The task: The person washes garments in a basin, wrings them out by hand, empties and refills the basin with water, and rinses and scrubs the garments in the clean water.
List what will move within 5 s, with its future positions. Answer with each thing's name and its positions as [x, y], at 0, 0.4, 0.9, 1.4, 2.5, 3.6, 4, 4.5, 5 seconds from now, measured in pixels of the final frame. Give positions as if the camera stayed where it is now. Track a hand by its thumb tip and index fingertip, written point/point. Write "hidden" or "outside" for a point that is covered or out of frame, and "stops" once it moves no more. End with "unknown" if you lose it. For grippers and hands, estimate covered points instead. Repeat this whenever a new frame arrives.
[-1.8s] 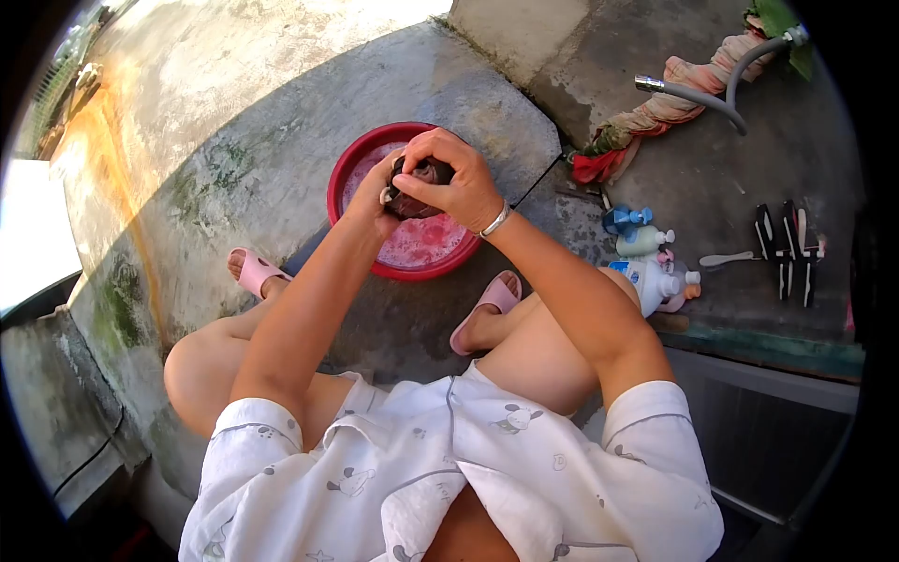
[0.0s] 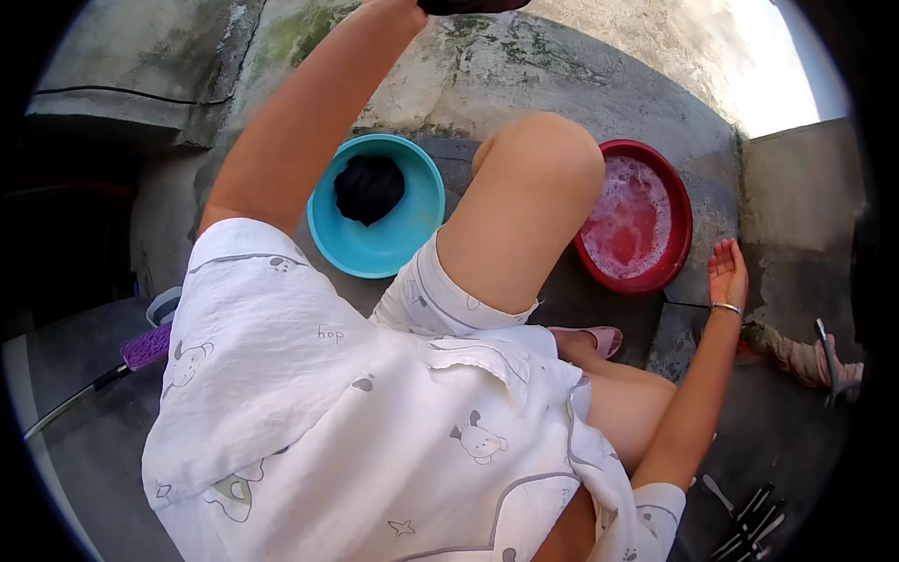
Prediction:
red plastic basin: [628, 216] [628, 216] [628, 217] [626, 222] [581, 40] [665, 148] [652, 17] [704, 175] [711, 255]
brown patterned garment: [471, 4] [387, 231] [394, 235] stops
black garment: [368, 188] [368, 188] [368, 188] [368, 188] [368, 188] [368, 188] [368, 188] [368, 188] [373, 166]
left hand: outside [368, 211]/[374, 215] [396, 189]/[392, 180] [577, 159]/[571, 144] [500, 8]/[508, 13] [480, 115]/[483, 116] [334, 163]/[332, 159] [372, 217]/[344, 178] [360, 159]/[359, 151]
right hand: [734, 243]/[729, 238] [692, 258]/[689, 256] [647, 284]/[659, 292] [650, 274]/[664, 283] [653, 28]/[656, 32] [721, 147]/[725, 151] [716, 36]/[727, 35] [746, 187]/[758, 183] [721, 309]/[723, 314]

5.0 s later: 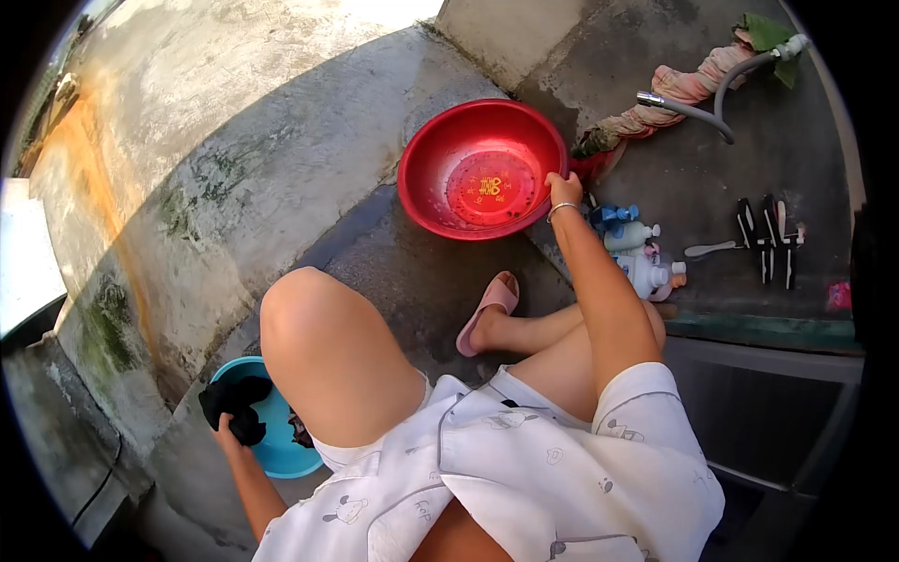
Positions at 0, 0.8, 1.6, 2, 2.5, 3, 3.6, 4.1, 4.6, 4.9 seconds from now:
red plastic basin: [483, 170] [511, 137] [528, 137] [528, 137] [528, 137] [528, 137] [528, 137] [502, 82] [525, 101] [488, 137]
black garment: [236, 405] [241, 111] [370, 112] [328, 114] [384, 115] [378, 111] [370, 105] [376, 100] [371, 99] [417, 97]
left hand: [225, 412]/[220, 402] [182, 119]/[212, 78] [336, 86]/[369, 69] [327, 92]/[344, 84] [325, 83]/[345, 74] unknown
right hand: [549, 169]/[555, 167] [527, 179]/[532, 183] [787, 130]/[782, 127] unknown

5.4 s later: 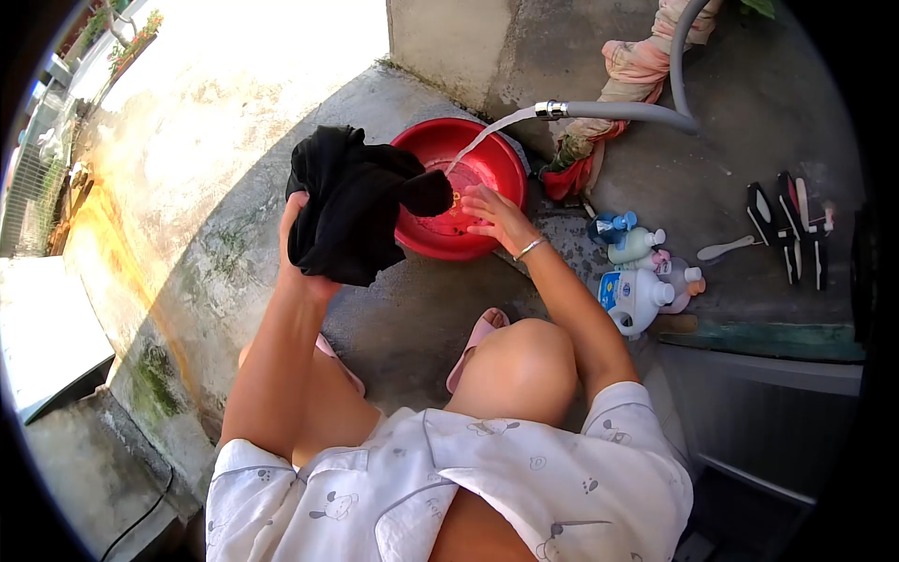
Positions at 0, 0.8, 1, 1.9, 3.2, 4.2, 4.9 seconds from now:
black garment: [351, 204] [331, 217] [342, 194] [400, 168] [440, 204] [440, 223] [378, 272]
left hand: [310, 186]/[353, 167] [248, 193]/[256, 171] [273, 189]/[279, 165] [389, 139]/[371, 120] [408, 147]/[413, 156] [381, 191]/[386, 198] [334, 184]/[342, 186]
right hand: [474, 184]/[457, 185] [445, 188]/[447, 177] [453, 173]/[452, 167] [496, 182]/[489, 192] [465, 191]/[463, 172] [470, 137]/[461, 131] [369, 310]/[370, 284]

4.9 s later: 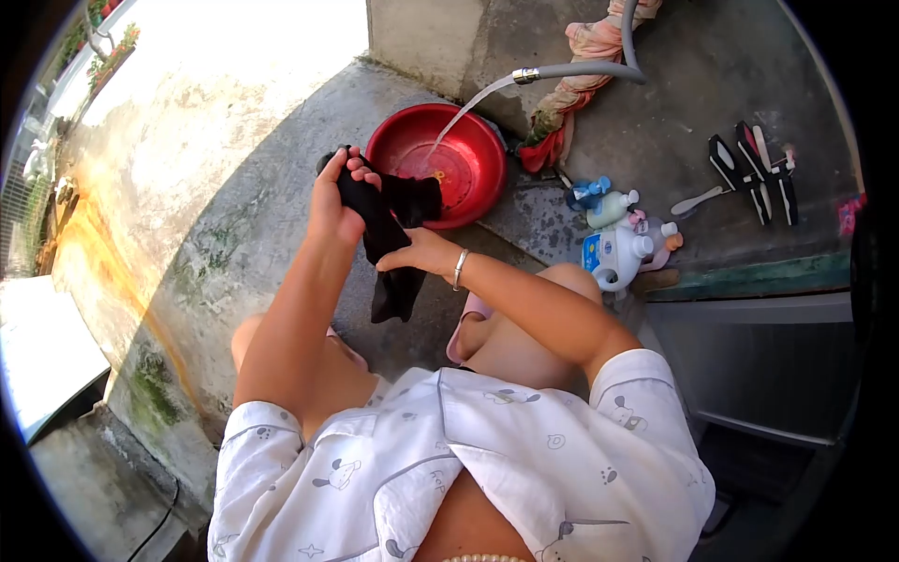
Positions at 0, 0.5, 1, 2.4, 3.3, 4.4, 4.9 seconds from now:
black garment: [386, 225] [394, 181] [384, 180] [394, 192] [400, 185] [414, 178] [416, 167]
left hand: [346, 146]/[353, 147] [353, 159]/[360, 163] [380, 144]/[394, 148] [375, 143]/[404, 143] [389, 146]/[397, 152] [399, 151]/[407, 146] [376, 128]/[382, 125]
right hand: [380, 261]/[377, 242] [413, 139]/[424, 129] [375, 131]/[391, 138] [375, 150]/[399, 165] [396, 169]/[400, 154] [370, 196]/[381, 194] [449, 149]/[444, 156]

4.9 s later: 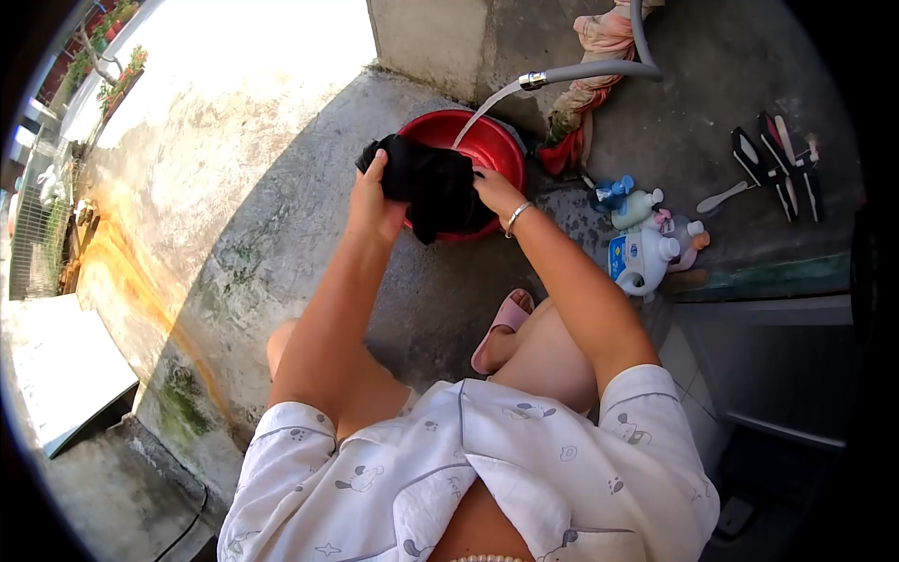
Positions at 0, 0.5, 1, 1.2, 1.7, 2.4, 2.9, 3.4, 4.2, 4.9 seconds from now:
black garment: [428, 183] [425, 187] [437, 189] [436, 212] [436, 213] [442, 197] [444, 218] [446, 214] [439, 192] [433, 218]
left hand: [382, 147]/[389, 142] [380, 148]/[399, 141] [380, 174]/[400, 179] [404, 182]/[430, 181] [423, 181]/[433, 176] [397, 158]/[417, 165] [409, 143]/[422, 172] [432, 188]/[429, 180] [404, 144]/[397, 123] [410, 174]/[430, 167]
right hand: [462, 162]/[458, 168] [435, 165]/[437, 159] [451, 140]/[458, 139] [368, 241]/[386, 225] [415, 170]/[433, 170] [488, 132]/[500, 101] [434, 165]/[427, 134] [440, 158]/[450, 147] [443, 136]/[441, 118] [407, 180]/[424, 168]

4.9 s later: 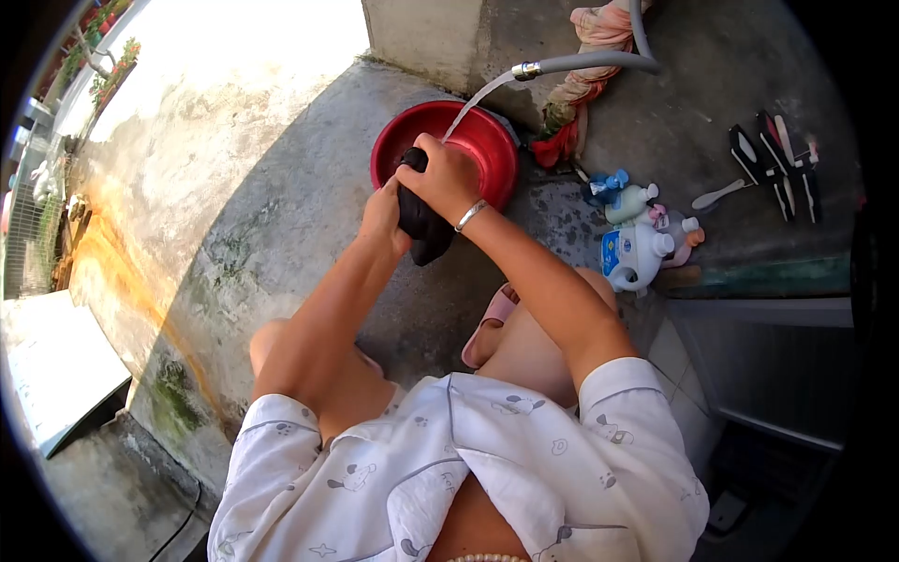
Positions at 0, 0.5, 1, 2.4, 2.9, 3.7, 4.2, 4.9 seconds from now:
black garment: [421, 211] [429, 208] [438, 175] [423, 187] [391, 216] [389, 219] [436, 181] [416, 192]
left hand: [398, 166]/[418, 159] [405, 165]/[423, 163] [383, 185]/[408, 170] [409, 171]/[405, 163] [394, 193]/[407, 181] [406, 170]/[427, 168] [387, 162]/[404, 162] [394, 162]/[409, 161]
right hand: [394, 172]/[412, 160] [394, 163]/[411, 153] [369, 209]/[382, 191] [426, 171]/[439, 157] [369, 252]/[373, 228] [381, 199]/[396, 175] [457, 154]/[471, 141] [436, 156]/[447, 148]

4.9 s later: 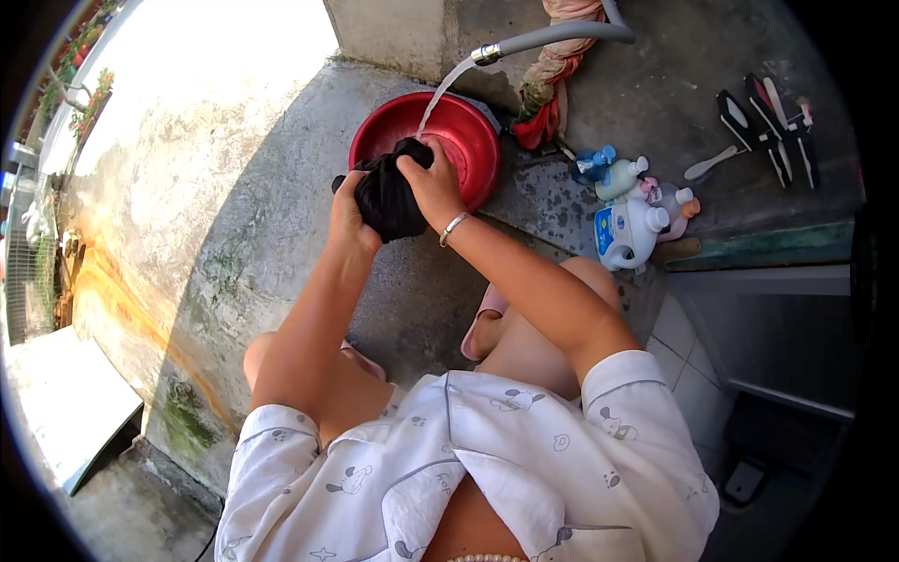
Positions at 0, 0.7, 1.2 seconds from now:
right hand: [406, 155]/[418, 144] [369, 210]/[378, 184] [394, 157]/[397, 157]

